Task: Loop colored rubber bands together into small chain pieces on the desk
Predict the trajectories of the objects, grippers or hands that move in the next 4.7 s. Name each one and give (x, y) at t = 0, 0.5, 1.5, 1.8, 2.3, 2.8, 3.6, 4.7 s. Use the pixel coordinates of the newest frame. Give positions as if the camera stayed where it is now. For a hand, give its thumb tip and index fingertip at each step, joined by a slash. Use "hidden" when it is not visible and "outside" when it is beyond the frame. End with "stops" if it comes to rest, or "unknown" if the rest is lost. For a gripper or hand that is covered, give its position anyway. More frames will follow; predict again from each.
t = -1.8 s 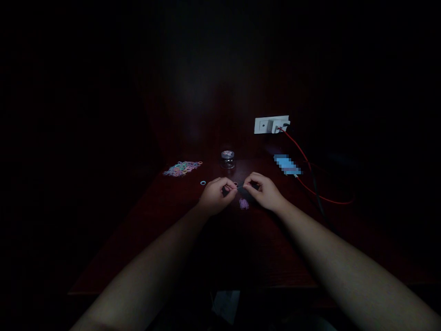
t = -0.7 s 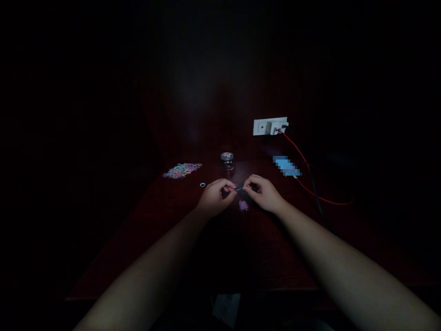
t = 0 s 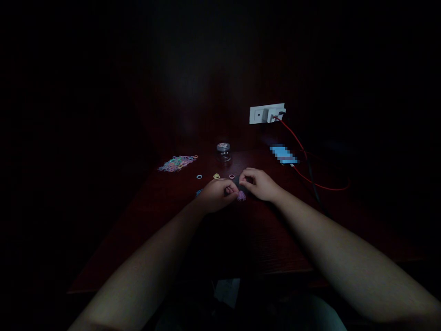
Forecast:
left hand: (237, 194)/(238, 195) (235, 190)/(235, 190) (232, 189)/(234, 190) (232, 189)/(234, 190) (232, 190)/(233, 187) (235, 197)/(236, 196) (236, 196)/(236, 195) (183, 170)/(184, 168)
right hand: (242, 182)/(242, 185) (240, 183)/(241, 186) (241, 188)/(239, 191) (241, 188)/(239, 190) (243, 188)/(239, 189) (241, 194)/(239, 193) (242, 186)/(241, 190) (244, 179)/(244, 184)

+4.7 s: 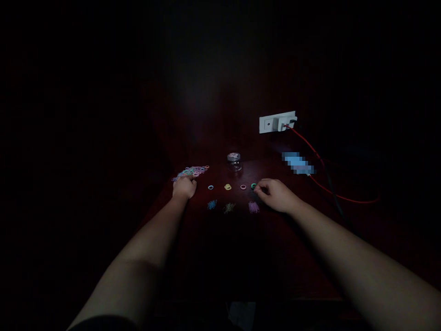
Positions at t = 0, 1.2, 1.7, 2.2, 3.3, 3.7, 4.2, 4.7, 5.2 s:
yellow rubber band: hidden (190, 174) (215, 174) (249, 186) (252, 191) (248, 191) stops
left hand: (196, 181)/(196, 179) (190, 176)/(191, 174) (213, 175)/(215, 175) (247, 190)/(249, 188) (249, 197)/(255, 191) (245, 194)/(250, 192) (243, 195)/(245, 193) (249, 199)/(252, 194) (246, 194)/(247, 192)
right hand: (256, 190)/(256, 195) (253, 192)/(256, 197) (255, 189)/(248, 175) (251, 188)/(249, 189) (250, 192)/(252, 196) (248, 193)/(249, 192) (248, 194)/(249, 196) (248, 195)/(252, 195) (246, 196)/(247, 195)

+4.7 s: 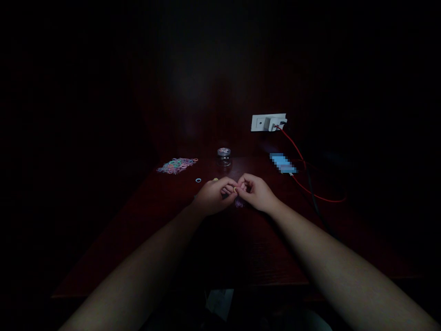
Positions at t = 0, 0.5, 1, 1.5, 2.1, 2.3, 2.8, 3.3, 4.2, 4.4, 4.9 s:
right hand: (235, 190)/(239, 190) (233, 191)/(235, 189) (235, 189)/(236, 189) (236, 187)/(237, 188) (238, 188)/(235, 186) (238, 187)/(235, 186) (236, 186)/(235, 188) (237, 185)/(236, 183) (239, 183)/(238, 184) (239, 182)/(239, 183) (237, 185)/(236, 184)

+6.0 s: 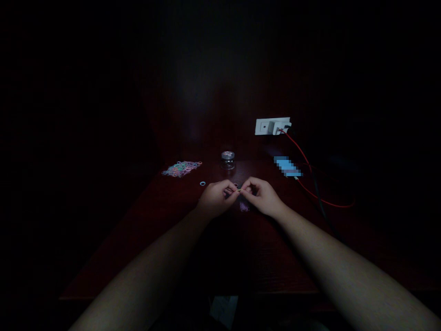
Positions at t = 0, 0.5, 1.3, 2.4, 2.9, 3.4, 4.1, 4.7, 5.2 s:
yellow rubber band: (239, 190) (239, 192) (242, 192) (238, 188) (239, 189) (239, 189) (238, 190) (230, 183) (214, 177)
left hand: (238, 193)/(236, 193) (238, 195)/(236, 196) (241, 196)/(244, 191) (237, 192)/(236, 191) (237, 191)/(236, 191) (238, 192)/(236, 191) (236, 191)/(238, 189) (228, 183)/(229, 184) (212, 178)/(212, 178)
right hand: (239, 191)/(243, 193) (239, 193)/(245, 193) (240, 192)/(245, 194) (241, 191)/(241, 191) (241, 191)/(240, 190) (240, 190)/(239, 191) (241, 191)/(239, 190) (242, 188)/(242, 191) (246, 183)/(246, 185)

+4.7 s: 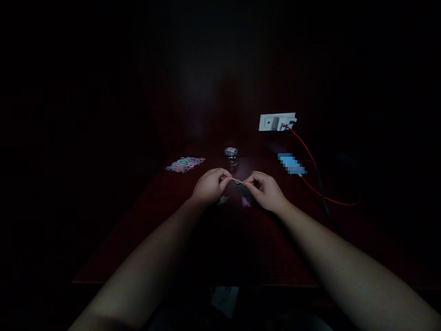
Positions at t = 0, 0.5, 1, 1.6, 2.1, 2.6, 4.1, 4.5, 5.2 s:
yellow rubber band: (233, 179) (217, 173) (223, 179) stops
pink paper clip: (240, 182) (248, 178) (249, 176) (248, 179) (248, 180) (247, 180) hidden hidden hidden
pink rubber band: hidden hidden hidden hidden hidden hidden (176, 170) (189, 167) (241, 179)
left hand: (231, 179)/(232, 180) (215, 174)/(215, 174) (220, 178)/(220, 178) (222, 180)/(225, 176) (221, 179)/(223, 176) (183, 179)/(184, 176) (176, 170)/(178, 169) (187, 167)/(188, 165) (238, 181)/(239, 170)
right hand: (244, 185)/(244, 188) (248, 179)/(248, 181) (249, 179)/(248, 181) (249, 181)/(247, 183) (248, 182)/(247, 184) (247, 182)/(248, 184) (261, 182)/(262, 180) (264, 178)/(262, 175) (243, 181)/(240, 184)

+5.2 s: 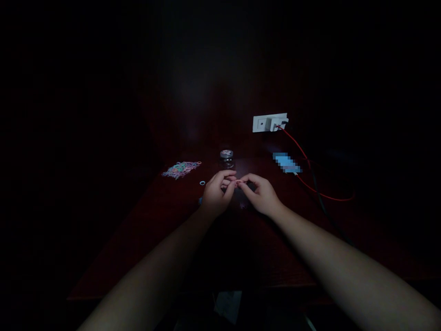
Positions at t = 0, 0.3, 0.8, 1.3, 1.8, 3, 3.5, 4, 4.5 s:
pink rubber band: (237, 181) (238, 184) (239, 188) (237, 188) (236, 187) (237, 188) (238, 191) (238, 189) (236, 188)
left hand: (235, 183)/(235, 173) (233, 189)/(237, 182) (239, 194)/(242, 186) (235, 191)/(237, 189) (237, 191)/(236, 191) (235, 189)/(233, 189) (237, 193)/(235, 193) (237, 192)/(233, 191) (237, 193)/(236, 188)
right hand: (239, 184)/(237, 186) (240, 184)/(237, 188) (239, 187)/(242, 197) (240, 191)/(237, 193) (238, 188)/(232, 188) (240, 191)/(238, 188) (239, 190)/(240, 191) stops

